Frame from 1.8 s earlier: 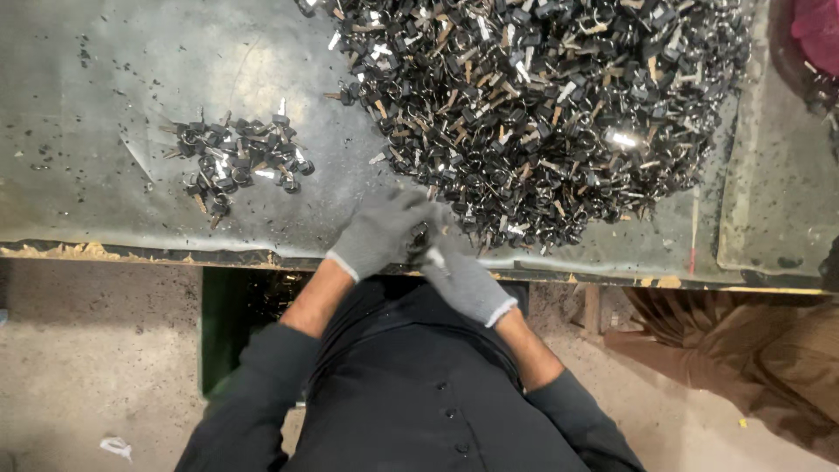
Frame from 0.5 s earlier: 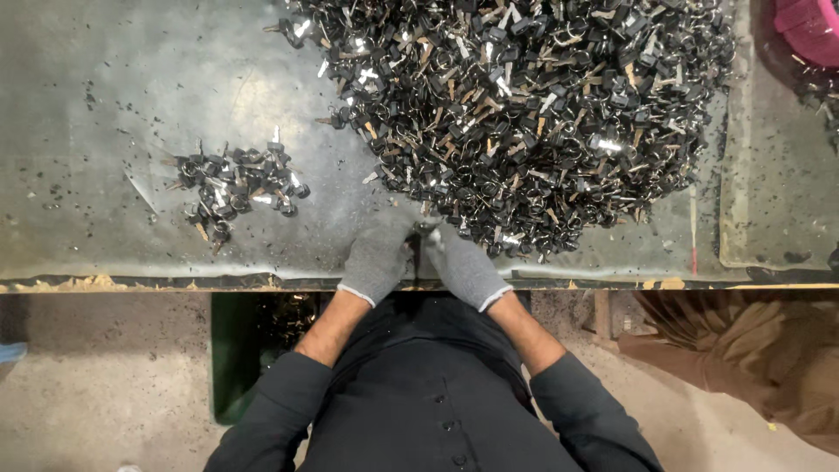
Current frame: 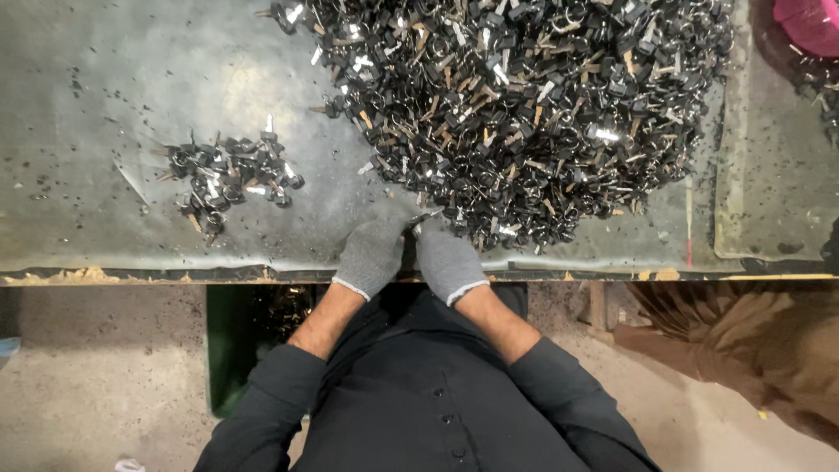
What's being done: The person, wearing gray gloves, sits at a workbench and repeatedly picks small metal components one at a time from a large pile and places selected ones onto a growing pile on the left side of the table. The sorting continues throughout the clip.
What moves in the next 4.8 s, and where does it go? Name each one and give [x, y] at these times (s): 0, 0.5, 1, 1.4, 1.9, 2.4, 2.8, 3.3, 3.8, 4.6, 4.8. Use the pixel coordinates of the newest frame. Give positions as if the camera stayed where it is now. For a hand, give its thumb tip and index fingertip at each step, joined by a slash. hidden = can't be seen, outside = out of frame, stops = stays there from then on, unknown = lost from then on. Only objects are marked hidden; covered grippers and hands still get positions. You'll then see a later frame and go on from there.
black-headed keys on a ring: [418, 223] [408, 221] [404, 231] [381, 215] [289, 197] stops
left hand: [401, 236]/[407, 216] [390, 234]/[400, 215] [397, 241]/[393, 243] [380, 228]/[372, 230] [408, 230]/[394, 212] [411, 228]/[415, 218] [399, 233]/[401, 211] [392, 225]/[402, 206] [395, 222]/[405, 203] [393, 232]/[404, 212] [397, 233]/[412, 214]
right hand: [426, 241]/[434, 233] [412, 238]/[426, 225] [416, 244]/[428, 236] [417, 241]/[433, 228] [422, 249]/[421, 203] [422, 270]/[418, 231] [426, 247]/[435, 229] [415, 234]/[428, 214] [417, 237]/[428, 228] [420, 243]/[429, 230] [425, 237]/[429, 226]

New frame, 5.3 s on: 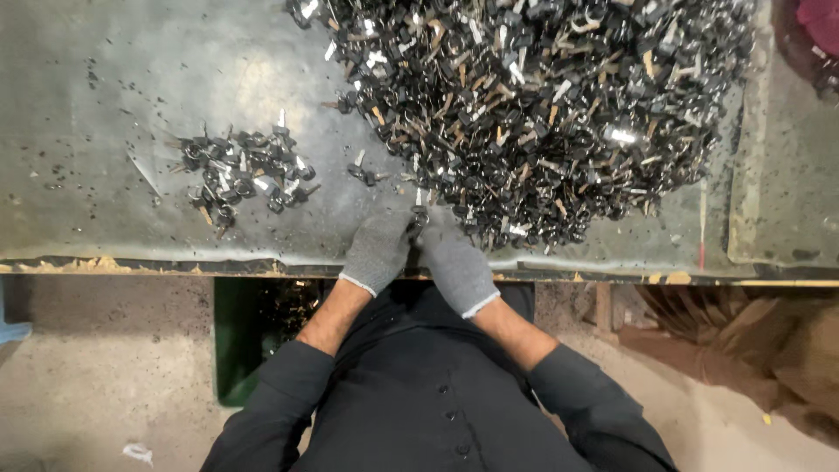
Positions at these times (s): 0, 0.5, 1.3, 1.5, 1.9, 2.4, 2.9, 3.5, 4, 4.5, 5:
black-headed keys on a ring: [418, 215] [417, 215] [421, 227] [412, 230] [432, 226] [424, 220] [424, 218] [420, 215] [418, 231] [417, 225] hidden
left hand: [407, 231]/[415, 214] [404, 236]/[408, 222] [411, 244]/[404, 238] [407, 232]/[418, 220] [424, 222]/[434, 205] [407, 227]/[419, 206] [409, 228]/[420, 215] [405, 233]/[419, 216] [406, 241]/[402, 236] [408, 242]/[400, 244] [323, 179]/[306, 147]
right hand: [431, 242]/[435, 225] [427, 234]/[433, 200] [423, 242]/[437, 221] [431, 257]/[432, 233] [441, 253]/[450, 249] [430, 236]/[433, 194] [431, 233]/[438, 218] [424, 235]/[430, 229] [435, 248]/[434, 229] [422, 239]/[426, 193] [413, 244]/[427, 206]

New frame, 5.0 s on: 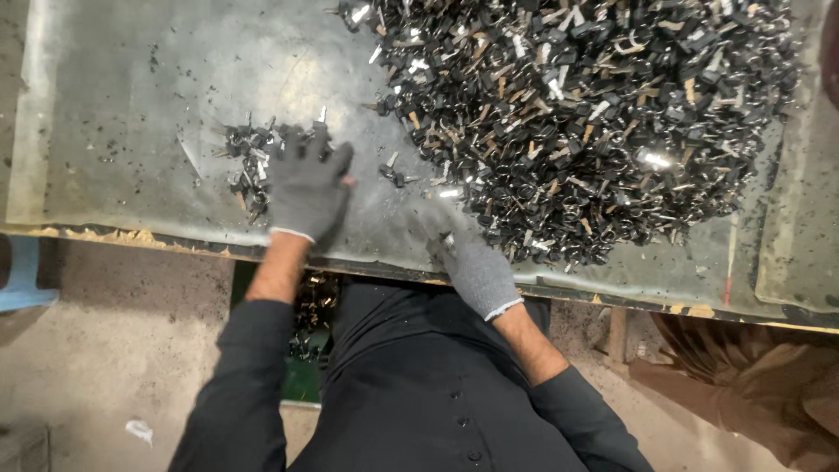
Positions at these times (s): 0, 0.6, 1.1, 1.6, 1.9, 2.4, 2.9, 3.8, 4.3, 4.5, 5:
black-headed keys on a ring: [392, 174] [449, 252] [445, 236] [440, 222] [442, 212] [444, 218] [446, 220] hidden hidden hidden hidden
small heap of black-headed keys: [269, 164] [252, 125] stops
left hand: [354, 175]/[341, 143] [446, 249]/[446, 246] [426, 224]/[445, 204] [431, 221]/[429, 202] [428, 209]/[442, 192] [429, 220]/[441, 208] [430, 236]/[432, 214] [424, 233]/[426, 222] [418, 223]/[414, 218] [415, 220]/[405, 221] [437, 224]/[432, 217]
right hand: [436, 250]/[454, 213] [452, 263]/[459, 224] [456, 229]/[459, 214] [446, 238]/[460, 231] [452, 228]/[453, 219] [448, 232]/[457, 222] [451, 239]/[464, 226] [449, 243]/[461, 234] [455, 242]/[465, 226] [463, 242]/[473, 224] [455, 241]/[464, 214]

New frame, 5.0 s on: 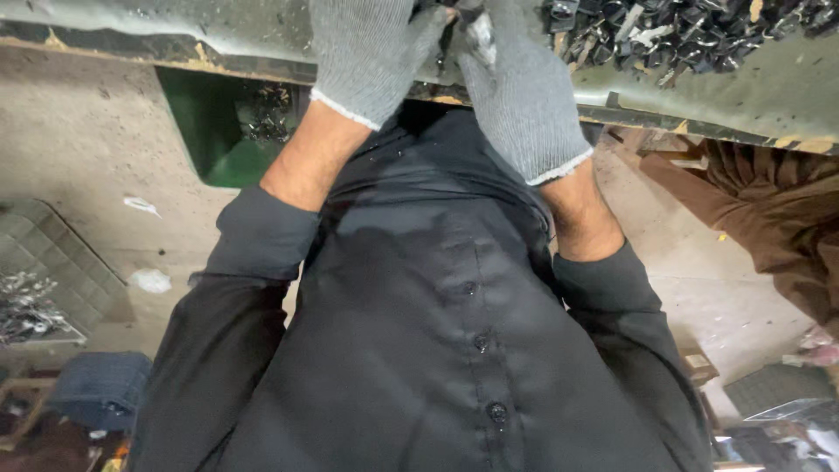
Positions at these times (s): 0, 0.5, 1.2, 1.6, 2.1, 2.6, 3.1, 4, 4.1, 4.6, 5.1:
black-headed keys on a ring: [461, 13] outside outside outside [462, 2] outside outside stops
left hand: [438, 20]/[429, 4] [437, 16]/outside [447, 32]/[444, 14] [425, 32]/[453, 4] [441, 37]/[438, 28] [453, 50]/[453, 39] outside [519, 8]/outside [518, 8]/outside outside outside
right hand: [467, 60]/[489, 5] [477, 52]/[489, 3] [469, 44]/outside [471, 63]/[477, 34] [488, 57]/outside [487, 52]/[510, 10] [469, 43]/outside [532, 58]/outside [526, 35]/outside [524, 21]/outside [534, 17]/outside

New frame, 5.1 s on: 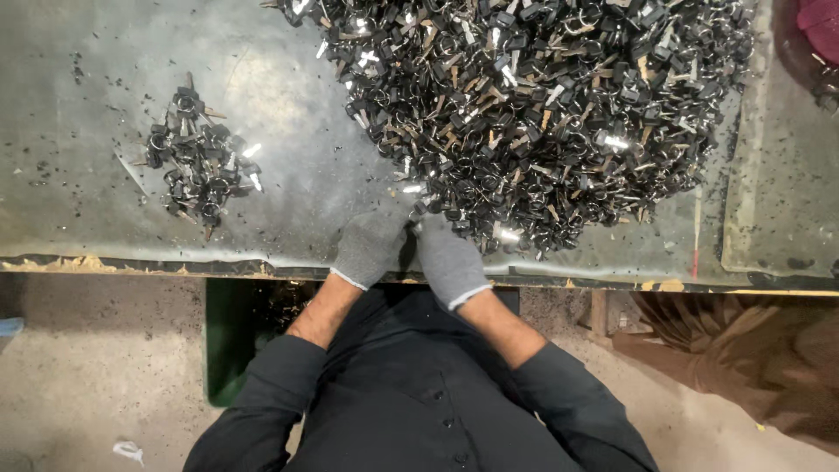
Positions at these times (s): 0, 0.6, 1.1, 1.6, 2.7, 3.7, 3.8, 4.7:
left hand: [401, 230]/[413, 198] [405, 232]/[409, 219] [397, 238]/[410, 217] [399, 237]/[396, 229] [416, 228]/[427, 214] [406, 233]/[408, 220] [405, 234]/[408, 218] [404, 235]/[410, 213]
right hand: [425, 239]/[435, 228] [426, 240]/[435, 234] [419, 247]/[425, 233] [425, 255]/[428, 218] [411, 275]/[415, 263] [421, 250]/[434, 240] [416, 246]/[430, 236] [426, 245]/[434, 232]

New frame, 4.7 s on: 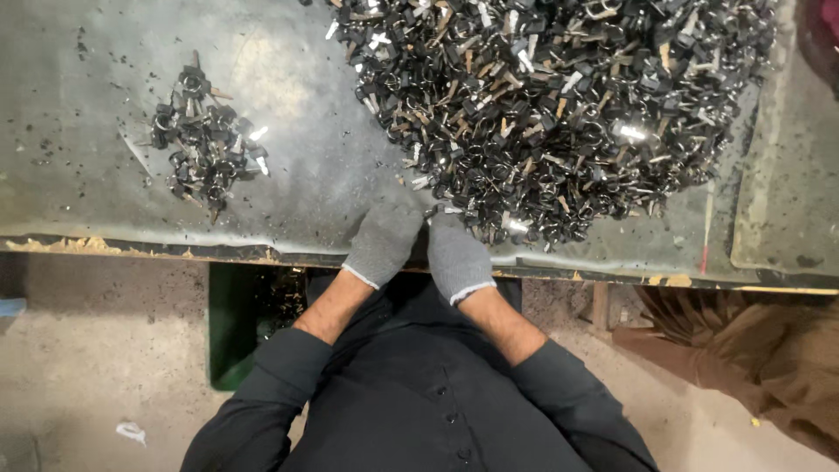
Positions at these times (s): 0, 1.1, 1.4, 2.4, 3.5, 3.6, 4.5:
black-headed keys on a ring: [437, 211] [420, 213] [417, 217] [261, 135] stops
black-headed keys on a ring: hidden hidden hidden [437, 192] [421, 207] [419, 206] [424, 213]
left hand: [415, 223]/[422, 201] [410, 230]/[407, 220] [405, 225]/[417, 212] [430, 193]/[430, 175] [406, 223]/[413, 207] stops

